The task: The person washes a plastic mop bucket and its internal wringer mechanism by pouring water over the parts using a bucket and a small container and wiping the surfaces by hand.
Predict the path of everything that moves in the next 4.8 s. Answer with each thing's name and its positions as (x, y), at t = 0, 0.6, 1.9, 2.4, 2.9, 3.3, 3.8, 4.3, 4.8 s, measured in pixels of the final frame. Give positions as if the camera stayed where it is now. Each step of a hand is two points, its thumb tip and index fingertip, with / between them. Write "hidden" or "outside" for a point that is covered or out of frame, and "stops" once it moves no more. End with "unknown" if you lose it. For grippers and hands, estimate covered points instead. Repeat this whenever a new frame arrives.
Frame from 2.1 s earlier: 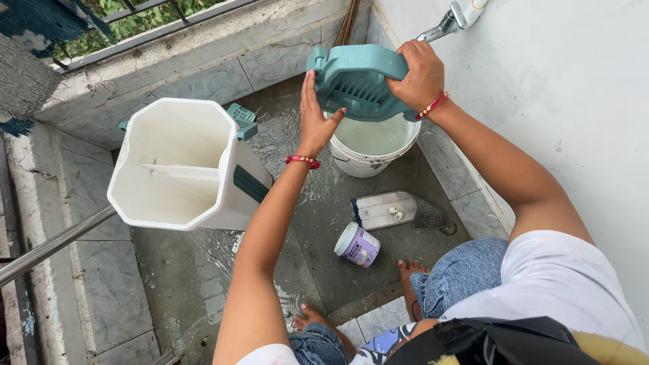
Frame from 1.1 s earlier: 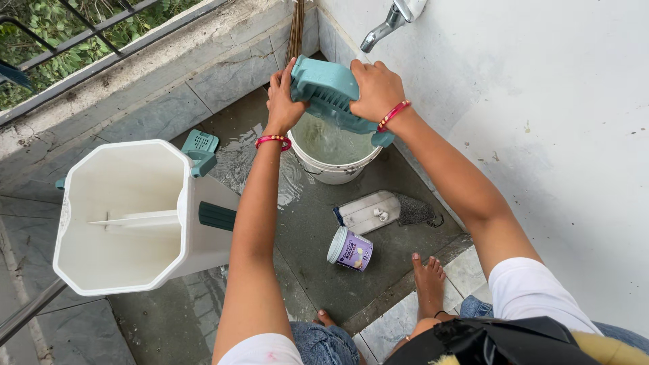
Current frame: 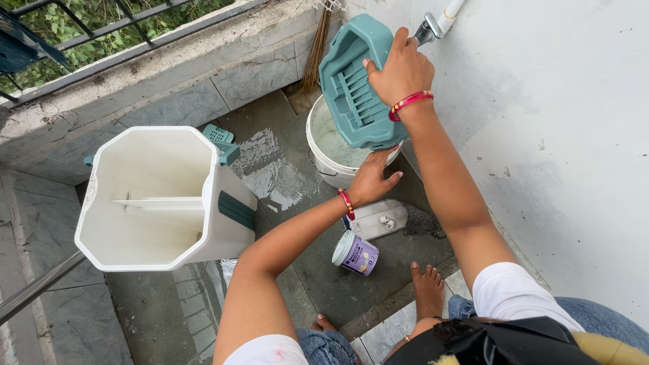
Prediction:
teal plastic wringer lid: (363, 86) (363, 107) (348, 105) (324, 94) (295, 104) (328, 120) (393, 116) (331, 86) (291, 106)
left hand: (400, 176)/(394, 144) (379, 182)/(380, 159) (349, 156)/(326, 132) (318, 116)/(306, 104) (256, 117)/(250, 115) (274, 136)/(274, 117) (329, 104)/(340, 105) (281, 66)/(271, 55) (239, 131)/(241, 123)
right hand: (368, 63)/(401, 42) (352, 73)/(370, 38) (375, 66)/(378, 76) (372, 106)/(359, 103) (345, 67)/(345, 66) (381, 103)/(376, 106) (447, 121)/(445, 118) (386, 92)/(370, 92) (341, 83)/(344, 68)

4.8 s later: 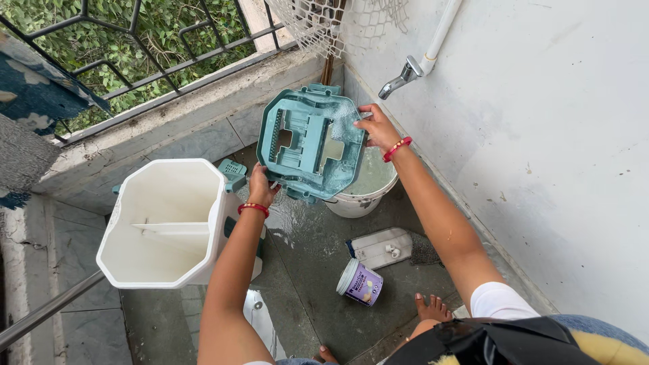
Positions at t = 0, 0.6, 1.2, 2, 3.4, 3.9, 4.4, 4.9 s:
teal plastic wringer lid: (311, 144) (308, 146) (335, 132) (356, 171) (422, 60) (476, 11) (463, 20) (469, 5)
left hand: (264, 166)/(266, 159) (250, 148)/(279, 145) (284, 160)/(297, 140) (308, 161)/(313, 164) (327, 153)/(319, 142) (313, 164)/(313, 156) (318, 165)/(320, 158) (318, 167)/(320, 161)
right hand: (356, 124)/(359, 111) (368, 164)/(353, 137) (406, 114)/(397, 93) (400, 147)/(396, 149) (478, 104)/(502, 76) (489, 59)/(529, 43) (462, 80)/(502, 66) (457, 61)/(501, 45)

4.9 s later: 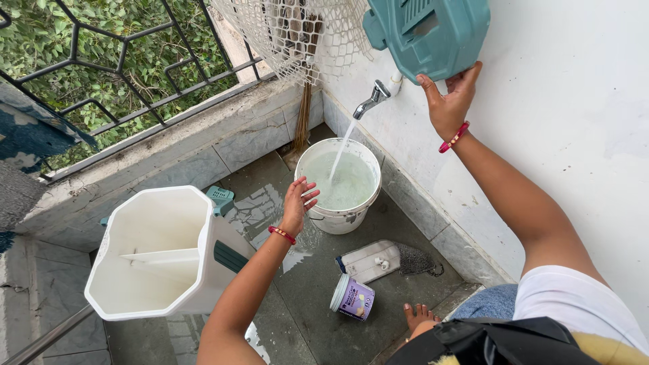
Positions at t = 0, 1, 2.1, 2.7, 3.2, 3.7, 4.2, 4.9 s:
teal plastic wringer lid: (426, 28) (403, 35) (402, 42) (383, 110) stops
white octagonal mop bucket: (160, 254) (160, 254) (160, 254) (160, 254) (160, 254) (160, 254) (171, 262) (226, 225)
small purple-labelled container: (353, 297) (353, 297) (353, 297) (353, 297) (375, 311) (324, 273) (339, 186) (296, 182)
left hand: (303, 183)/(305, 177) (306, 193)/(309, 188) (307, 190)/(311, 184) (310, 219)/(310, 215) (330, 264)/(324, 253) (306, 259)/(300, 239) (230, 249)/(207, 235) (281, 235)/(273, 229)
right hand: (419, 78)/(456, 61) (410, 72)/(437, 53) (399, 76)/(413, 71) (373, 249)/(371, 243) (381, 306)/(367, 295) (350, 279)/(345, 270) (355, 199)/(349, 197) (338, 181)/(325, 180)

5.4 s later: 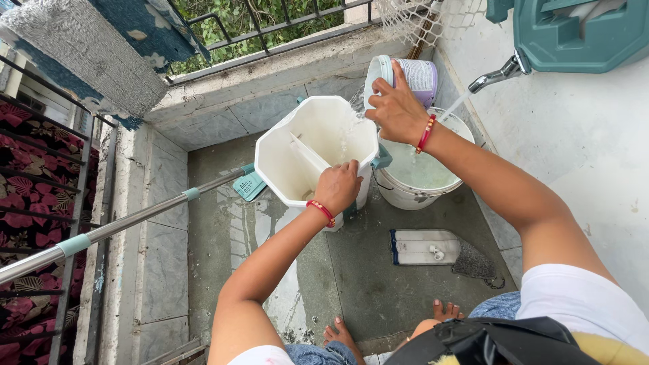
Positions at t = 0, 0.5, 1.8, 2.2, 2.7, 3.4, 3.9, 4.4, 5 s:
white octagonal mop bucket: (316, 154) (314, 156) (301, 175) (297, 172) (293, 173) (311, 184) (302, 193) (289, 210) (256, 177)
small purple-labelled container: (403, 83) (365, 67) (364, 103) (385, 111) (427, 159) (356, 130) (331, 105) (443, 155) (416, 173)
left hand: (360, 180)/(353, 171) (358, 180)/(346, 160) (259, 171)/(255, 145) (251, 175)/(249, 147) (245, 179)/(244, 150) (276, 172)/(282, 138) (248, 189)/(258, 152) (237, 183)/(249, 148) (306, 221)/(284, 183)
right hand: (384, 119)/(376, 120) (345, 109)/(345, 111) (352, 144)/(357, 147) (366, 160)/(367, 156) (414, 181)/(407, 178) (369, 170)/(359, 169) (323, 154)/(327, 155) (417, 173)/(415, 171) (417, 178)/(411, 171)

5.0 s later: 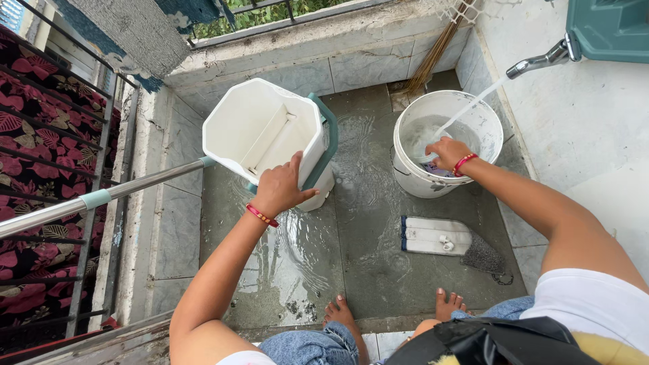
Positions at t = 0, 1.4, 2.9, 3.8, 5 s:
white octagonal mop bucket: (271, 142) (307, 190) (300, 195) stops
small purple-labelled container: (436, 157) (456, 145) (440, 128) (415, 128) (448, 147)
left hand: (316, 194)/(297, 153) (238, 185)/(227, 178) (337, 214)/(329, 176) (276, 224)/(252, 204) (367, 196)/(366, 183)
right hand: (434, 163)/(429, 156) (441, 162)/(432, 161) (428, 171)/(421, 165) (432, 151)/(416, 152) (424, 163)/(424, 161)

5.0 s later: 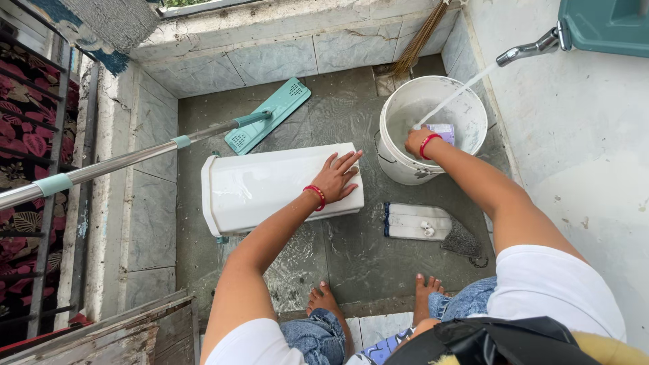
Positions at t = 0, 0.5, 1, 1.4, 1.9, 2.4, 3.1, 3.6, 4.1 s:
white octagonal mop bucket: (284, 188) (282, 189) (282, 189) (285, 189) (293, 179) (298, 201) (293, 198) (293, 198) (298, 193)
small purple-labelled container: (436, 136) (413, 120) (316, 129) (382, 112) (453, 117) (417, 146) (412, 164) (393, 145) (448, 117)
left hand: (357, 186)/(356, 172) (361, 180)/(360, 157) (314, 168)/(312, 160) (227, 192)/(195, 174) (219, 180)/(217, 190) (252, 210)/(211, 213) (379, 232)/(379, 204) (302, 173)/(290, 156) (235, 145)/(222, 155)
right hand: (413, 152)/(412, 150) (430, 145)/(412, 143) (314, 178)/(314, 176) (360, 151)/(362, 152) (424, 135)/(423, 136) (418, 149)/(408, 143) (408, 204)/(390, 196) (374, 182)/(375, 175) (431, 146)/(427, 136)

